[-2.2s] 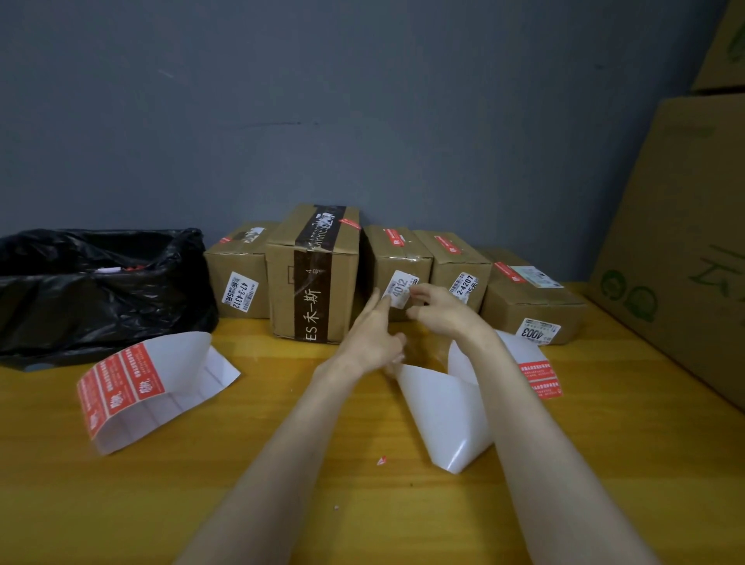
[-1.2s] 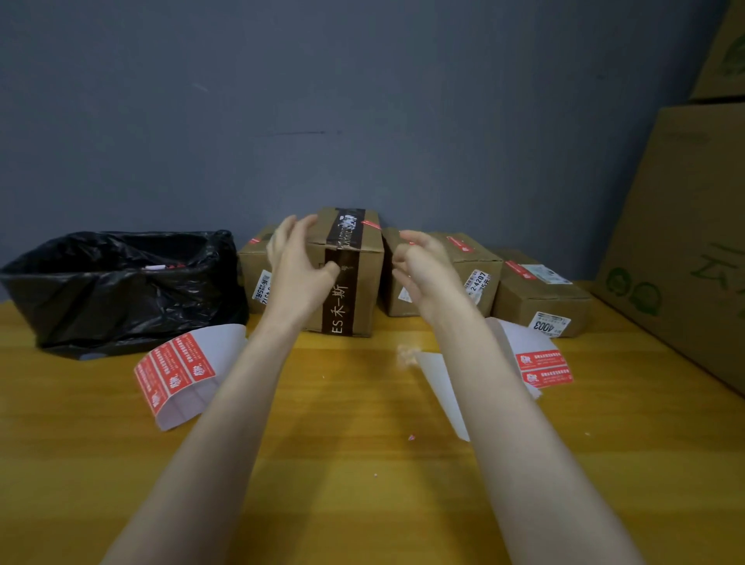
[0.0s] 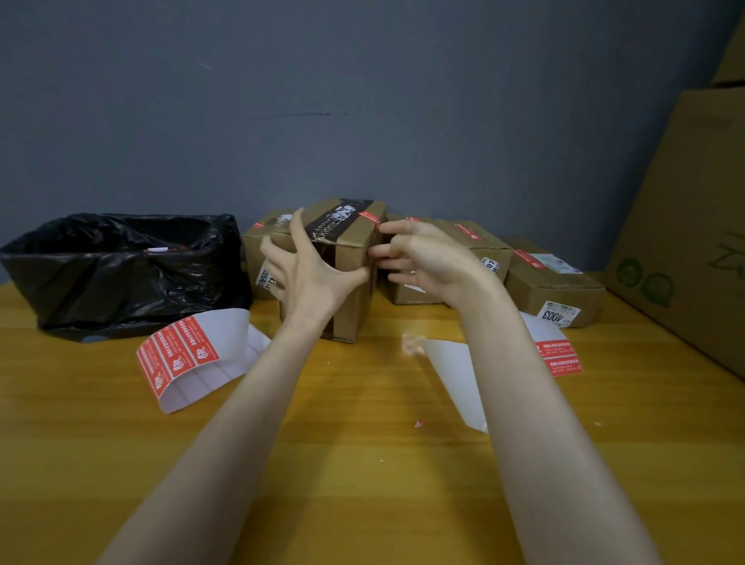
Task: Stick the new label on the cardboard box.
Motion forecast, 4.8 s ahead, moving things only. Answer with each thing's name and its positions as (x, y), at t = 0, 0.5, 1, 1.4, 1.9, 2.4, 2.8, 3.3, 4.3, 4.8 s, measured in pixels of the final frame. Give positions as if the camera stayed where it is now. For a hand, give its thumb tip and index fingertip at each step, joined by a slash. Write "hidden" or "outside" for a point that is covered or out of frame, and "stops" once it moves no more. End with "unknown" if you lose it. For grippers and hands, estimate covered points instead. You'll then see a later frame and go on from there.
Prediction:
KARRIES cardboard box with dark tape: (336, 268) (331, 236) (385, 220) (413, 288) (411, 309) (410, 312) stops
creased red label: (369, 217) (359, 189) (397, 174) (416, 246) (409, 275) (410, 282) stops
left hand: (369, 262)/(298, 206) (329, 220)/(267, 156) (331, 235)/(299, 141) (346, 286)/(345, 200) (343, 231)/(353, 231) (390, 239)/(398, 237) (396, 247)/(402, 244) (393, 252)/(410, 253) stops
right hand: (384, 250)/(376, 226) (447, 219)/(428, 197) (521, 178)/(514, 179) (491, 195)/(487, 193) (460, 246)/(464, 229) (461, 240)/(458, 218) (433, 238)/(424, 237) (420, 248)/(414, 252) (417, 245)/(416, 264) (426, 245)/(421, 252)

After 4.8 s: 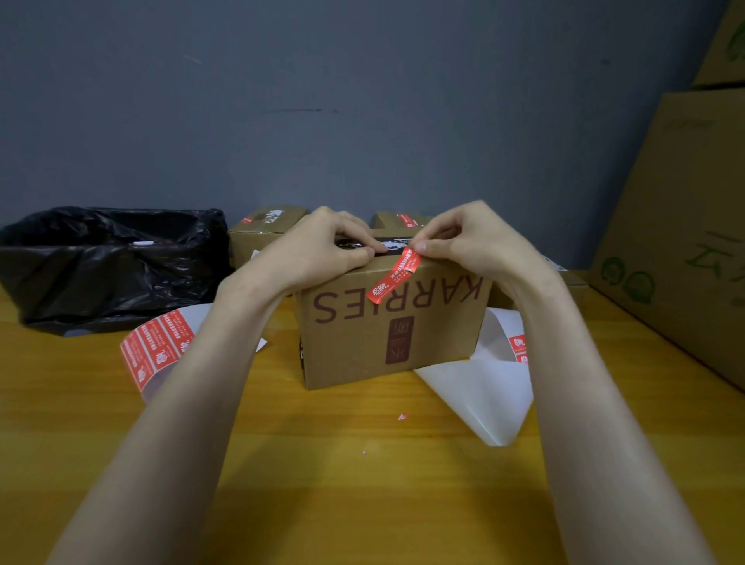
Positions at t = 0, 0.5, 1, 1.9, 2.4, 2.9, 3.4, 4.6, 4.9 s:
KARRIES cardboard box with dark tape: (393, 310) (391, 307) (389, 299) (388, 298) (387, 295) (388, 295) (392, 293) (387, 299) (389, 303)
creased red label: (395, 275) (396, 268) (389, 256) (384, 262) (385, 260) (385, 262) (386, 249) (404, 210) (396, 211)
left hand: (376, 247)/(397, 243) (385, 279)/(390, 240) (375, 260)/(377, 232) (367, 268)/(374, 227) (367, 266)/(374, 222) (353, 263)/(345, 221) (354, 236)/(347, 218) (361, 274)/(347, 230) (392, 210)/(391, 198)
right hand: (410, 240)/(406, 247) (402, 239)/(410, 242) (397, 245)/(402, 200) (388, 254)/(398, 243) (388, 256)/(393, 214) (383, 256)/(389, 249) (393, 237)/(397, 237) (419, 204)/(406, 204) (407, 206)/(393, 208)

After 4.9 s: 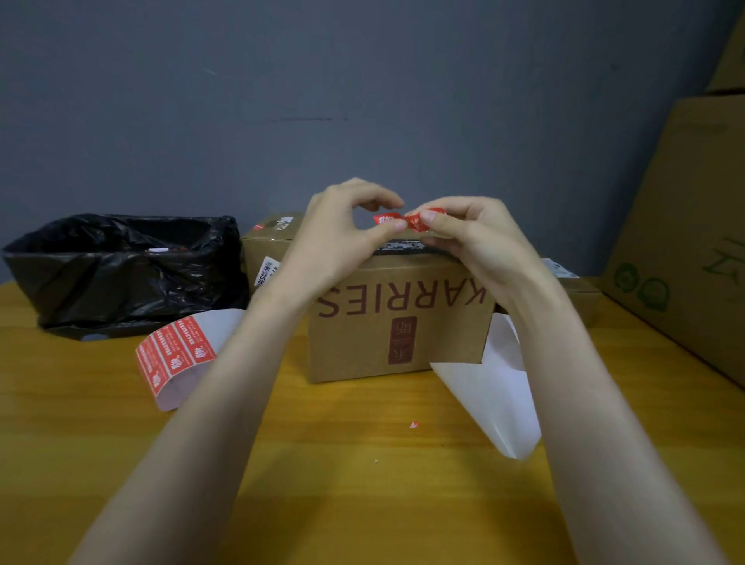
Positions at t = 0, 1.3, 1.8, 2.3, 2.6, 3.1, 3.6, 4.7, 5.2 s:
creased red label: (409, 219) (408, 231) (407, 234) (412, 232) (418, 227) (419, 232) (430, 245) (397, 221) (393, 211)
left hand: (405, 219)/(404, 206) (407, 233)/(409, 233) (411, 237)/(412, 230) (415, 236)/(408, 231) (417, 231)/(410, 225) (418, 237)/(413, 222) (440, 242)/(433, 244) (403, 198)/(393, 206) (397, 222)/(400, 187)
right hand: (419, 214)/(405, 216) (409, 209)/(418, 200) (403, 235)/(407, 229) (405, 233)/(409, 227) (411, 225)/(418, 212) (408, 233)/(419, 218) (418, 212)/(422, 215) (418, 198)/(408, 200) (405, 203)/(398, 209)

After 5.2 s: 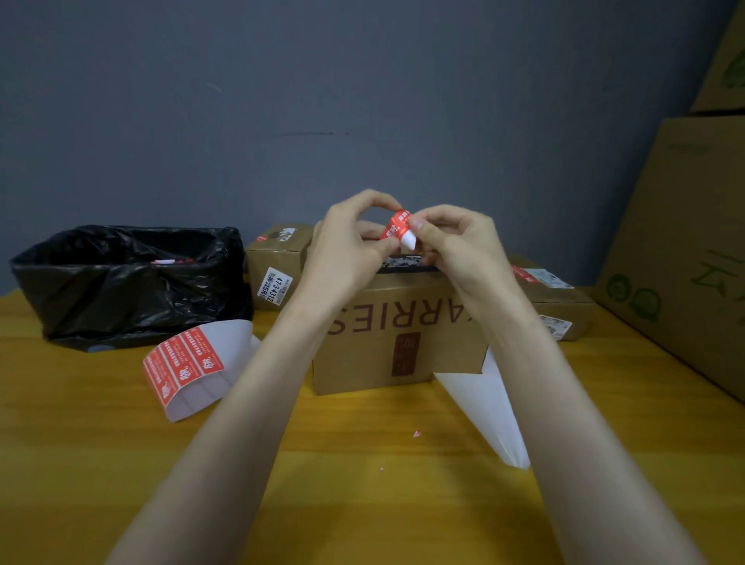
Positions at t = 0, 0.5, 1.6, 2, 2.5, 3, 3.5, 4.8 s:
creased red label: (399, 228) (357, 239) (200, 223) (166, 241) (174, 259) stops
left hand: (402, 238)/(404, 205) (355, 235)/(349, 222) (186, 217)/(189, 216) (158, 234)/(157, 236) (152, 255)/(156, 251) (146, 253)/(153, 244) (192, 215)/(205, 217) (411, 267)/(446, 249)
right hand: (409, 219)/(402, 224) (366, 223)/(364, 228) (215, 213)/(210, 218) (194, 230)/(181, 235) (185, 238)/(172, 244) (194, 233)/(179, 239) (212, 215)/(204, 210) (519, 301)/(513, 292)

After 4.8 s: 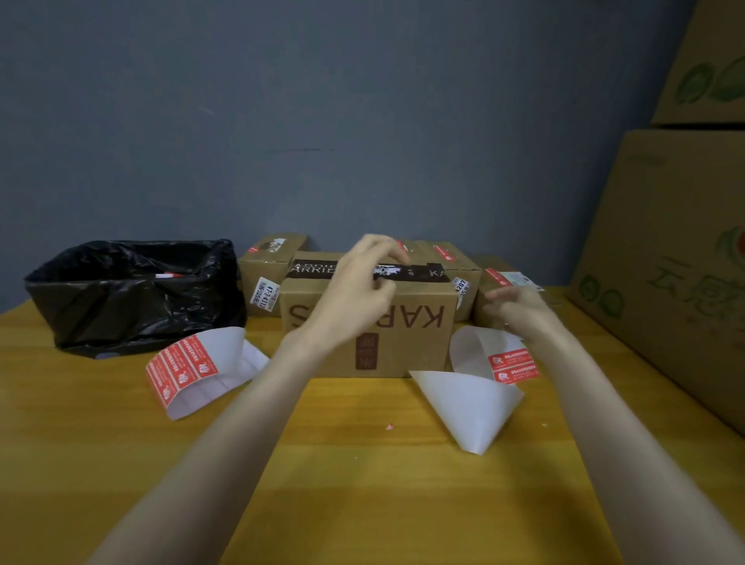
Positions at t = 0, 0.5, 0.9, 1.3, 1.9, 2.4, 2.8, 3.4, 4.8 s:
smooth red label: (510, 359) (510, 360) (503, 356) (520, 342) (500, 341) (498, 334) (510, 325) (520, 315) (444, 237)
curled white label backing sheet: (476, 388) (482, 394) (488, 394) (495, 391) (499, 400) (497, 399) (488, 394) (491, 394) (467, 396)
left hand: (379, 280)/(410, 264) (476, 356)/(494, 352) (492, 371)/(485, 350) (511, 356)/(490, 334) (495, 337)/(501, 329) (486, 345)/(492, 333) (478, 352)/(490, 340) (473, 362)/(475, 357) (423, 258)/(435, 259)
right hand: (485, 305)/(482, 296) (519, 337)/(505, 335) (508, 345)/(513, 338) (506, 332)/(511, 327) (491, 330)/(489, 327) (503, 324)/(502, 329) (519, 305)/(517, 316) (534, 288)/(535, 296) (426, 264)/(427, 261)

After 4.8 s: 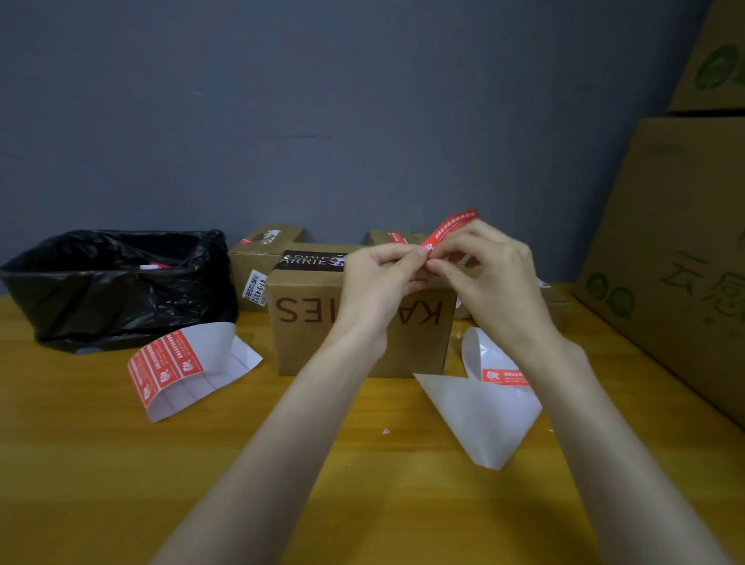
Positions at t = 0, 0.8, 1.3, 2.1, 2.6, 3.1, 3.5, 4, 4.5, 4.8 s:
smooth red label: (447, 228) (372, 227) (355, 229) (360, 241) (364, 251) (364, 252) (364, 256) stops
left hand: (424, 250)/(437, 251) (345, 232)/(354, 232) (330, 225)/(332, 221) (329, 228)/(329, 235) (327, 240)/(333, 247) (335, 236)/(325, 234) (329, 237)/(312, 229) (329, 238)/(312, 228) (328, 240)/(313, 229) (326, 244)/(317, 232)
right hand: (427, 258)/(428, 253) (397, 212)/(395, 217) (380, 218)/(381, 217) (388, 229)/(409, 222) (393, 237)/(405, 231) (394, 238)/(404, 232) (391, 242)/(402, 236) (390, 243)/(403, 234) stops

